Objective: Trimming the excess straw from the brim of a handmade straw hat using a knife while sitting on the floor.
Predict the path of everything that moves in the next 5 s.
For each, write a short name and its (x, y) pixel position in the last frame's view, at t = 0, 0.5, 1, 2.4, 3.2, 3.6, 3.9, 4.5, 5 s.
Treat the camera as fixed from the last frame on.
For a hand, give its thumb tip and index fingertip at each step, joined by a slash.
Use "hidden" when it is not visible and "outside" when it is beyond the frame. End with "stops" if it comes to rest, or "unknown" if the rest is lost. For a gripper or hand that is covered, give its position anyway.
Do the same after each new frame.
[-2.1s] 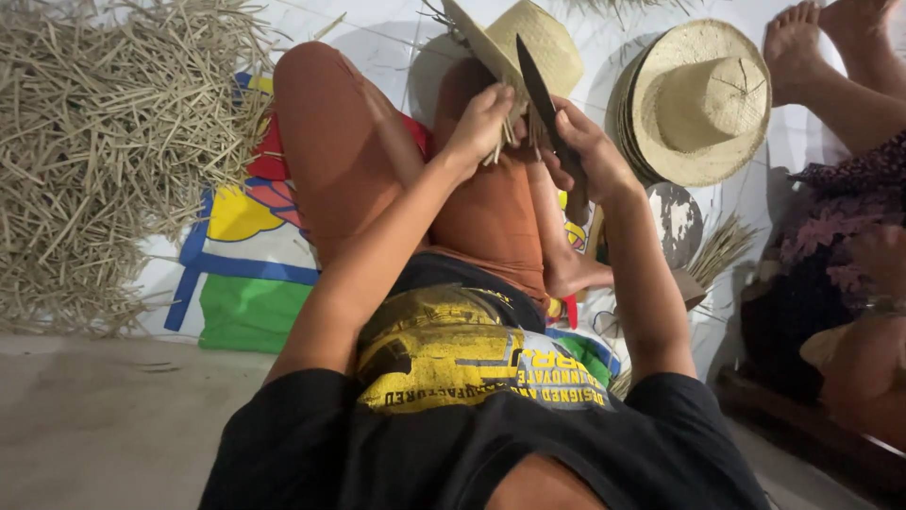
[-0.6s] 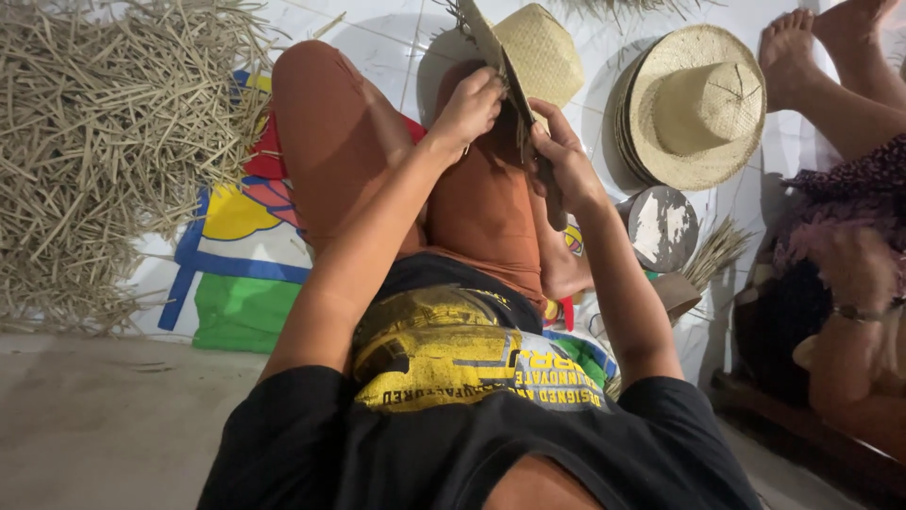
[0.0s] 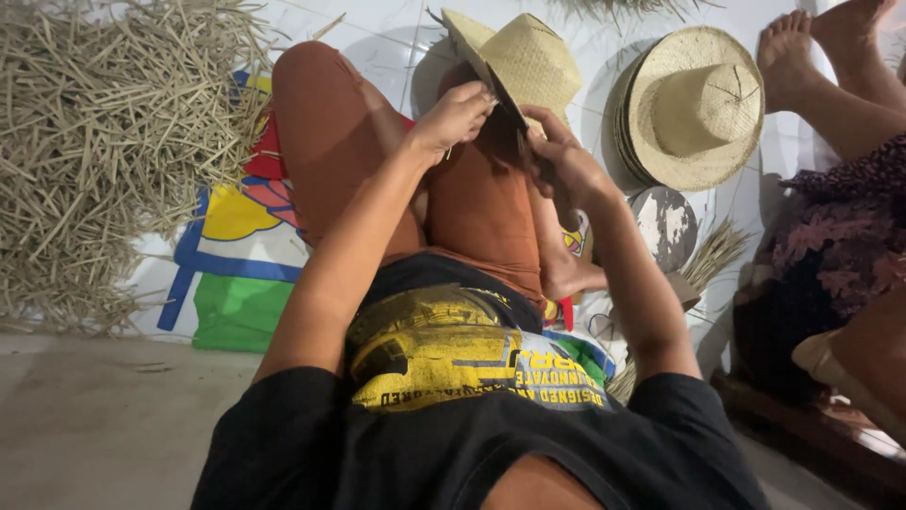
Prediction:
woven straw hat: (524, 65) (514, 70) (516, 68) (522, 50) (520, 47) (517, 43) (518, 44) stops
dark-bladed knife: (528, 137) (522, 153) (522, 155) (526, 105) (543, 124) (537, 115) (533, 113) (532, 126) (529, 123)
left hand: (490, 97)/(497, 106) (471, 116)/(477, 121) (472, 120)/(477, 126) (492, 61)/(522, 95) (511, 101)/(520, 102) (503, 83)/(515, 79) (500, 85)/(514, 70) (504, 82)/(511, 90) (497, 75)/(513, 75)
right hand: (531, 130)/(517, 111) (520, 130)/(505, 117) (512, 131)/(498, 114) (532, 89)/(508, 84) (553, 115)/(529, 98) (545, 110)/(526, 88) (542, 108)/(526, 86) (537, 122)/(526, 98) (533, 114)/(517, 93)

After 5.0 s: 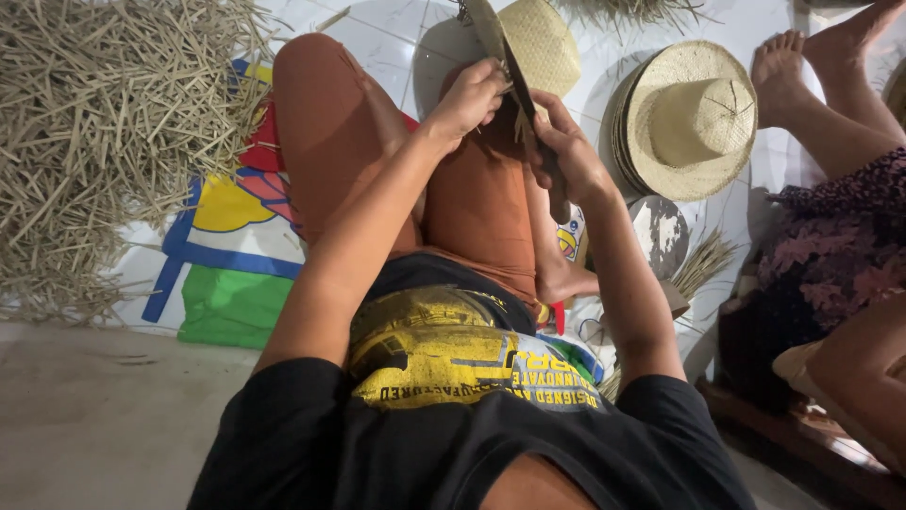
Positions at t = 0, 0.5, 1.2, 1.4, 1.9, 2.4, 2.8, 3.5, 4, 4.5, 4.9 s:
woven straw hat: (528, 51) (530, 56) (532, 63) (531, 62) (534, 66) (559, 60) (543, 51) (534, 55) (533, 55) (531, 57) (538, 65)
dark-bladed knife: (534, 125) (530, 134) (532, 140) (532, 139) (529, 146) (568, 143) (537, 97) (546, 126) (532, 127) (525, 134) (538, 146)
left hand: (503, 75)/(518, 75) (504, 78)/(517, 81) (490, 107)/(502, 113) (487, 108)/(500, 115) (490, 112)/(489, 118) (195, 43)/(128, 10) (502, 62)/(511, 91) (511, 99)/(520, 112) (509, 97)/(523, 105) (506, 108)/(519, 103) (471, 65)/(469, 61)
right hand: (539, 115)/(523, 94) (534, 124)/(523, 100) (533, 124)/(515, 105) (532, 124)/(515, 104) (522, 128)/(508, 111) (573, 130)/(557, 110) (547, 77)/(541, 121) (555, 114)/(529, 107) (540, 122)/(527, 101) (532, 131)/(526, 108) (542, 142)/(535, 116)

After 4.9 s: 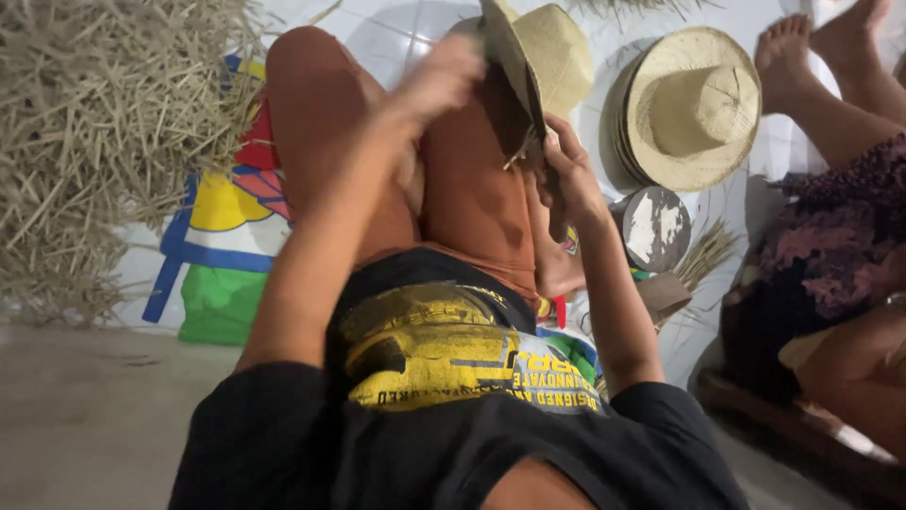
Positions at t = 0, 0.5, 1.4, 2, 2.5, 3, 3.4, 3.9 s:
woven straw hat: (544, 62) (547, 51) (545, 50) (557, 63) (569, 52) (576, 56) (611, 54) (626, 61)
dark-bladed knife: (544, 144) (552, 115) (550, 121) (563, 133) (573, 118) (574, 132) (591, 142) (611, 126)
left hand: (475, 62)/(473, 58) (508, 62)/(543, 98) (525, 100)/(528, 94) (262, 6)/outside (561, 92)/(550, 94) (550, 96)/(553, 93) outside (600, 79)/(588, 112)
right hand: (548, 140)/(541, 114) (567, 100)/(545, 116) (557, 116)/(539, 93) (574, 117)/(559, 136) (591, 102)/(565, 105) (586, 111)/(568, 89) (605, 119)/(585, 97) (621, 97)/(601, 114)

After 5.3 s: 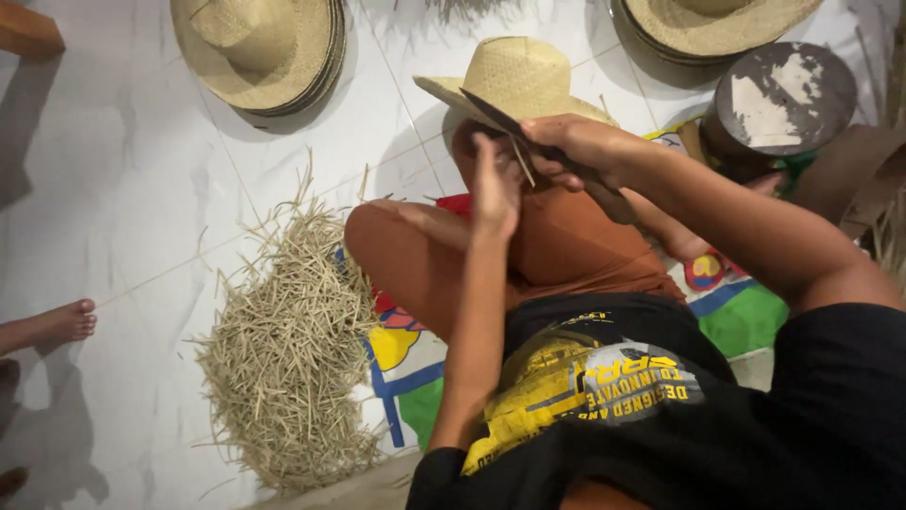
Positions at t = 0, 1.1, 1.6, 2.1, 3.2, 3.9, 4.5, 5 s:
woven straw hat: (517, 85) (512, 92) (532, 93) (520, 92) (543, 87) (525, 94) (521, 98) (523, 109)
dark-bladed knife: (541, 147) (551, 162) (580, 172) (546, 152) (586, 173) (551, 154) (551, 168) (540, 179)
left hand: (479, 134)/(504, 127) (504, 144)/(518, 142) (364, 195)/(354, 181) (493, 142)/(521, 128) (359, 182)/(345, 177) (521, 151)/(535, 148) (513, 158)/(512, 159) (485, 187)/(481, 194)
right hand: (522, 118)/(520, 151) (535, 139)/(511, 124) (563, 151)/(545, 142) (530, 124)/(526, 158) (566, 146)/(548, 135) (541, 132)/(524, 147) (533, 154)/(510, 140) (530, 188)/(518, 173)

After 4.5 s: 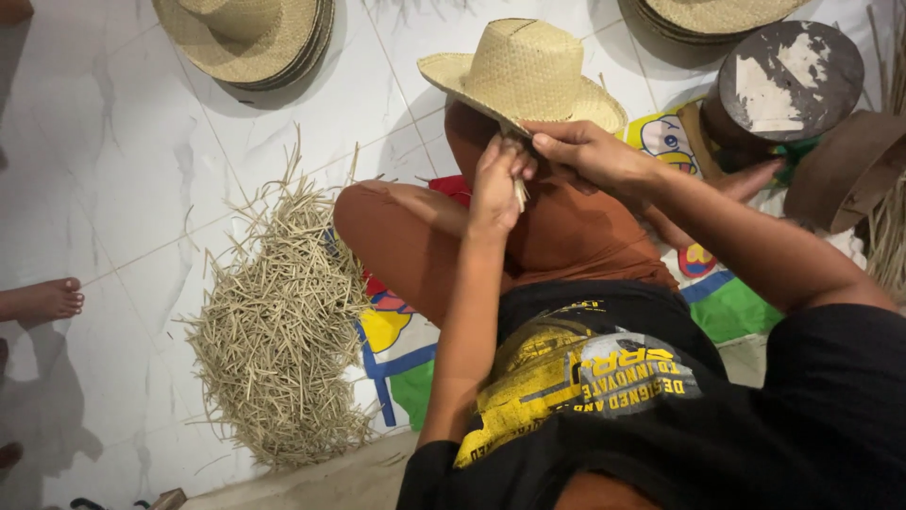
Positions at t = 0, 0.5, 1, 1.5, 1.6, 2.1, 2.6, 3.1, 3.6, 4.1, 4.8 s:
woven straw hat: (524, 76) (526, 88) (537, 79) (528, 73) (522, 73) (524, 78) (541, 83) (540, 76) (533, 76) (555, 63) (541, 72)
dark-bladed knife: (555, 153) (542, 165) (567, 148) (560, 143) (554, 152) (552, 153) (567, 158) (566, 146) (564, 152) (585, 150) (570, 138)
left hand: (514, 141)/(513, 142) (484, 173)/(481, 180) (381, 185)/(393, 176) (515, 136)/(525, 137) (507, 132)/(524, 140) (504, 132)/(519, 132) (351, 203)/(373, 202) (531, 138)/(550, 148) (515, 135)/(532, 142) (442, 160)/(421, 151) (530, 132)/(550, 149)
right hand: (536, 137)/(512, 122) (531, 175)/(519, 157) (551, 124)/(555, 154) (549, 119)/(523, 126) (551, 128)/(522, 121) (535, 140)/(513, 123) (554, 133)/(536, 155) (552, 118)/(531, 133) (553, 131)/(528, 117) (573, 128)/(556, 114) (559, 114)/(541, 133)

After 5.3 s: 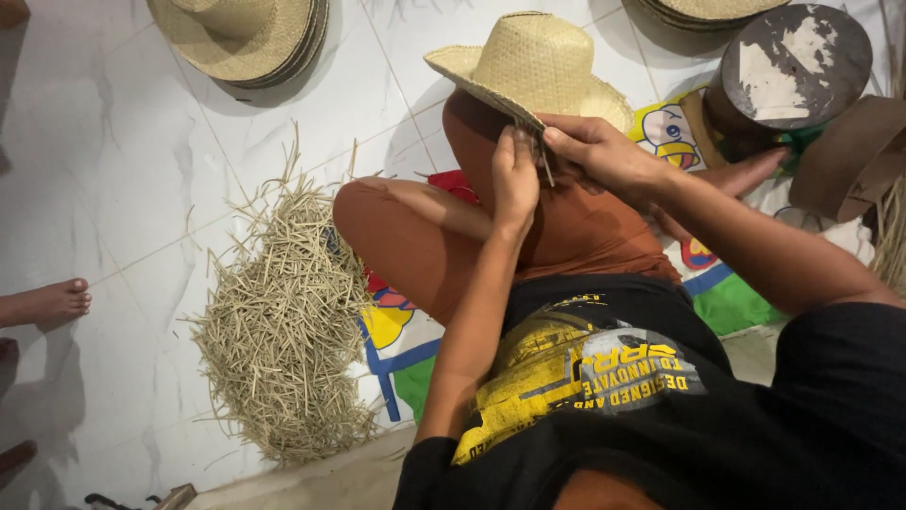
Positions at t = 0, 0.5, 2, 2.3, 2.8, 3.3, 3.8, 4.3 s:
woven straw hat: (531, 71) (545, 71) (553, 67) (523, 68) (526, 69) (535, 68) (523, 69) (524, 68)
left hand: (523, 135)/(533, 132) (314, 213)/(285, 214) (297, 218)/(276, 218) (473, 134)/(496, 130) (518, 130)/(538, 136) (476, 167)/(453, 154) (468, 143)/(494, 134) (511, 132)/(528, 144)
right hand: (552, 131)/(527, 113) (565, 127)/(550, 152) (562, 125)/(540, 127) (533, 111)/(529, 145) (557, 129)/(529, 119) (554, 143)/(538, 128) (533, 118)/(538, 149) (548, 126)/(525, 114)

